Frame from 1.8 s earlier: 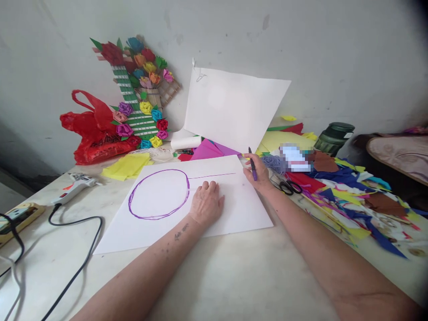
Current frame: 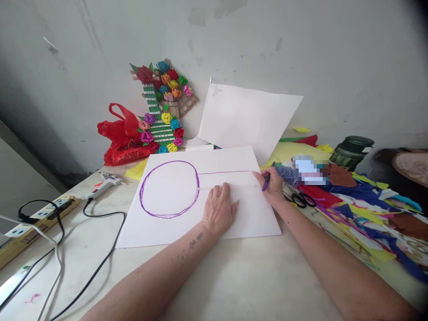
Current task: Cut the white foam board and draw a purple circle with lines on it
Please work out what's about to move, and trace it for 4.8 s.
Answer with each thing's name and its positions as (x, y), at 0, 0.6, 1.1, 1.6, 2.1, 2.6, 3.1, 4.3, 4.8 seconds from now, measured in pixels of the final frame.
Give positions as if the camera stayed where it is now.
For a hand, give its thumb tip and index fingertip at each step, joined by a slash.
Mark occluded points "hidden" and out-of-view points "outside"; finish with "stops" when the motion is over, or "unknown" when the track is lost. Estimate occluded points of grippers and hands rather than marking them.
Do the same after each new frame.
purple marker pen: (266, 182) (266, 182) (266, 180) (266, 180) (266, 180) (265, 180) (265, 180) (257, 178) (239, 172)
left hand: (236, 202)/(233, 190) (236, 202)/(233, 189) (236, 201)/(234, 190) (236, 202)/(234, 192) (235, 202)/(235, 188) (235, 203)/(236, 189) (235, 203)/(234, 191) (233, 204)/(230, 201) (233, 204)/(230, 202)
right hand: (256, 173)/(263, 176) (256, 173)/(263, 176) (259, 171)/(265, 176) (258, 172)/(264, 176) (258, 172)/(264, 176) (258, 172)/(263, 176) (257, 172)/(263, 177) (250, 172)/(255, 171) (228, 170)/(225, 173)

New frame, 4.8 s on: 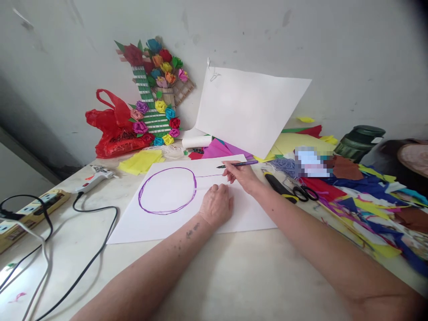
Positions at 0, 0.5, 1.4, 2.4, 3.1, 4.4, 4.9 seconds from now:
purple marker pen: (237, 164) (211, 168) (208, 171) (213, 169) (217, 167) (220, 165) (223, 166)
right hand: (226, 163)/(223, 166) (202, 173)/(206, 175) (198, 175)/(203, 178) (205, 174)/(208, 176) (211, 173)/(214, 174) (214, 172)/(217, 174) (218, 172)/(220, 174)

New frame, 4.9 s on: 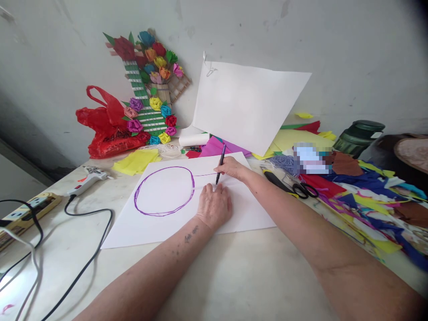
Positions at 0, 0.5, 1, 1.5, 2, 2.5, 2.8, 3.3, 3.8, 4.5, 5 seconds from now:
purple marker pen: (221, 164) (223, 164) (224, 164) (224, 164) (231, 162) (240, 161) (245, 160) (249, 160) (266, 153) (267, 165) (255, 182)
translucent white straightedge stick: (219, 185) (219, 185) (219, 185) (220, 185) (221, 184) (221, 184) (221, 184) (221, 184) (221, 189) (227, 196) (227, 188)
left hand: (228, 198)/(226, 193) (228, 198)/(226, 190) (228, 199)/(227, 190) (228, 198)/(225, 187) (228, 198)/(225, 188) (228, 198)/(225, 187) (228, 198)/(225, 187) (228, 198)/(225, 187) (230, 199)/(230, 194) (242, 209)/(230, 205) (225, 191)/(216, 190)
right hand: (216, 171)/(218, 172) (219, 171)/(221, 172) (219, 171)/(221, 172) (219, 171)/(221, 172) (226, 170)/(229, 171) (236, 169)/(238, 170) (241, 168)/(244, 169) (246, 168)/(247, 169) (256, 152)/(254, 156) (263, 160)/(255, 162) (249, 179)/(242, 176)

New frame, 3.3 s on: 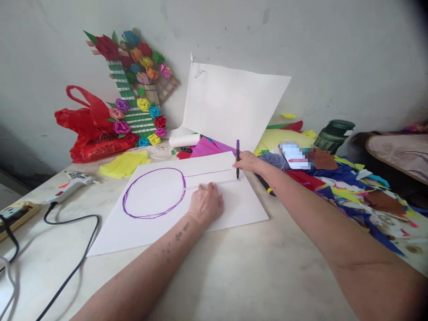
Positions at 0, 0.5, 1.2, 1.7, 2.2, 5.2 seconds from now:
purple marker pen: (237, 159) (252, 151) (253, 163) (244, 180) (233, 185) hidden
translucent white straightedge stick: (212, 184) (212, 188) (217, 194) (217, 187) (217, 186) hidden
left hand: (219, 197)/(216, 186) (221, 198)/(221, 193) (232, 206)/(221, 203) (215, 190)/(207, 189) (217, 187)/(215, 178) unknown
right hand: (235, 167)/(237, 168) (244, 151)/(242, 155) (249, 158)/(243, 160) (237, 178)/(231, 175) (233, 182)/(228, 182) unknown

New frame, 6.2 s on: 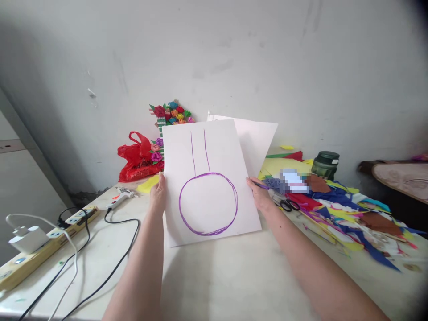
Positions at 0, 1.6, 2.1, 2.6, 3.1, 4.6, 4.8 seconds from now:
white foam board with purple drawing: (206, 178) (213, 210) (213, 211) (218, 214) stops
purple marker pen: (258, 185) (252, 194) (250, 196) (251, 193) (243, 177) (232, 175) (231, 175)
left hand: (163, 175)/(171, 184) (185, 198)/(182, 205) (181, 198)/(182, 204) (185, 198)/(179, 204) (199, 193)/(198, 186) unknown
right hand: (247, 180)/(247, 182) (249, 197)/(244, 197) (249, 196)/(247, 194) (247, 191)/(252, 191) (234, 175)/(233, 177) (225, 177)/(225, 181) (224, 177)/(225, 181)

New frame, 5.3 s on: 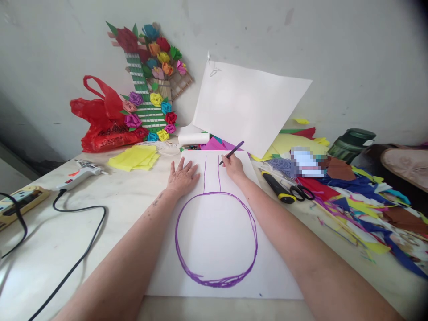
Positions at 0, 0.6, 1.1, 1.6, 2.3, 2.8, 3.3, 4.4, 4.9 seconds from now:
right hand: (223, 156)/(223, 159) (223, 156)/(223, 160) (223, 157)/(223, 160) (223, 158)/(223, 161) (222, 159)/(223, 163) (221, 161)/(222, 166) (220, 163)/(223, 169) (226, 160)/(228, 161) (223, 163)/(226, 164)

